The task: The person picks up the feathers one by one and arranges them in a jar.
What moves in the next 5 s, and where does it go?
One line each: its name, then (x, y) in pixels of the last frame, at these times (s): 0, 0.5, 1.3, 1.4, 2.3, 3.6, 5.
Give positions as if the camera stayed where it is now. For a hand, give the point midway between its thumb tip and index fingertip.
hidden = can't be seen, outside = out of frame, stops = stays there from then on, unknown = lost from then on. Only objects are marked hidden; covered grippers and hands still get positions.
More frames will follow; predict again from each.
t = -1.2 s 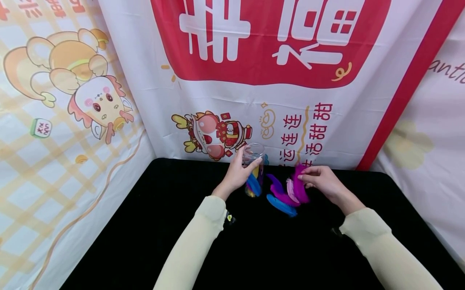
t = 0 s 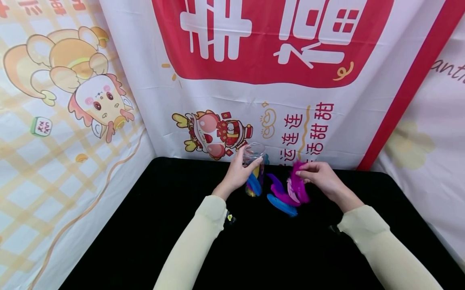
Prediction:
fluffy magenta feather: (295, 174) (293, 172) (291, 170) (291, 170) (288, 165) (283, 160) (280, 155)
right hand: (293, 172) (290, 169) (289, 167) (289, 167) (285, 162) (280, 156) (278, 149)

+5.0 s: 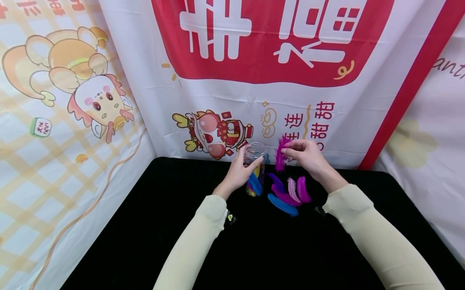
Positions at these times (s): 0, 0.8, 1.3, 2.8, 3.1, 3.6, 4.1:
fluffy magenta feather: (280, 155) (280, 149) (279, 144) (270, 132) (268, 134) (265, 140) (264, 144)
right hand: (278, 149) (279, 144) (277, 140) (268, 129) (267, 129) (264, 136) (262, 141)

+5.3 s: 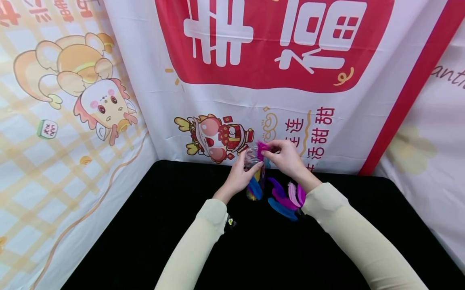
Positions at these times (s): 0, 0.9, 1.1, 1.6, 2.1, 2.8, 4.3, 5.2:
fluffy magenta feather: (260, 151) (259, 156) (252, 189) stops
right hand: (258, 151) (258, 151) (258, 152) (260, 152) (267, 154) (274, 158) (294, 170) (300, 180)

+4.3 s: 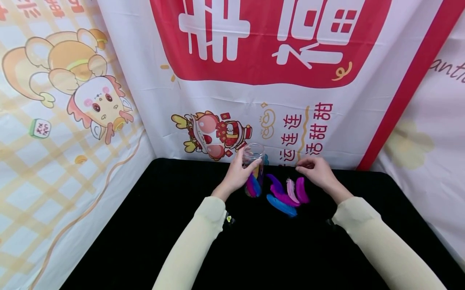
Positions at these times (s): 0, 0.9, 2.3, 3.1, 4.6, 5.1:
right hand: (293, 167) (298, 176) (299, 183) (297, 187) (297, 189) (297, 184)

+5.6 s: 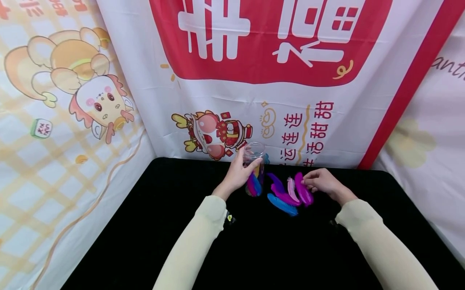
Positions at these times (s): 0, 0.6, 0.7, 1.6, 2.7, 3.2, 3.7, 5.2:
broad magenta feather: (301, 188) (300, 187) (300, 186) (298, 181) (297, 175) (297, 173) (296, 170) (292, 157)
right hand: (297, 181) (297, 180) (297, 179) (296, 174) (295, 168) (297, 165) (296, 162) (293, 149)

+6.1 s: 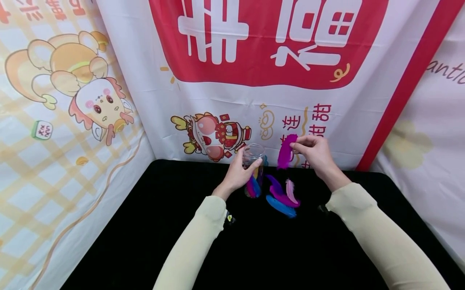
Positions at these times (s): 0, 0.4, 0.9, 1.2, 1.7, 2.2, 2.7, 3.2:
broad magenta feather: (286, 151) (282, 144) (275, 138) (271, 133) (265, 133) (260, 139) (261, 143) (260, 144)
right hand: (287, 143) (283, 137) (278, 131) (274, 127) (267, 127) (262, 133) (263, 137) (261, 139)

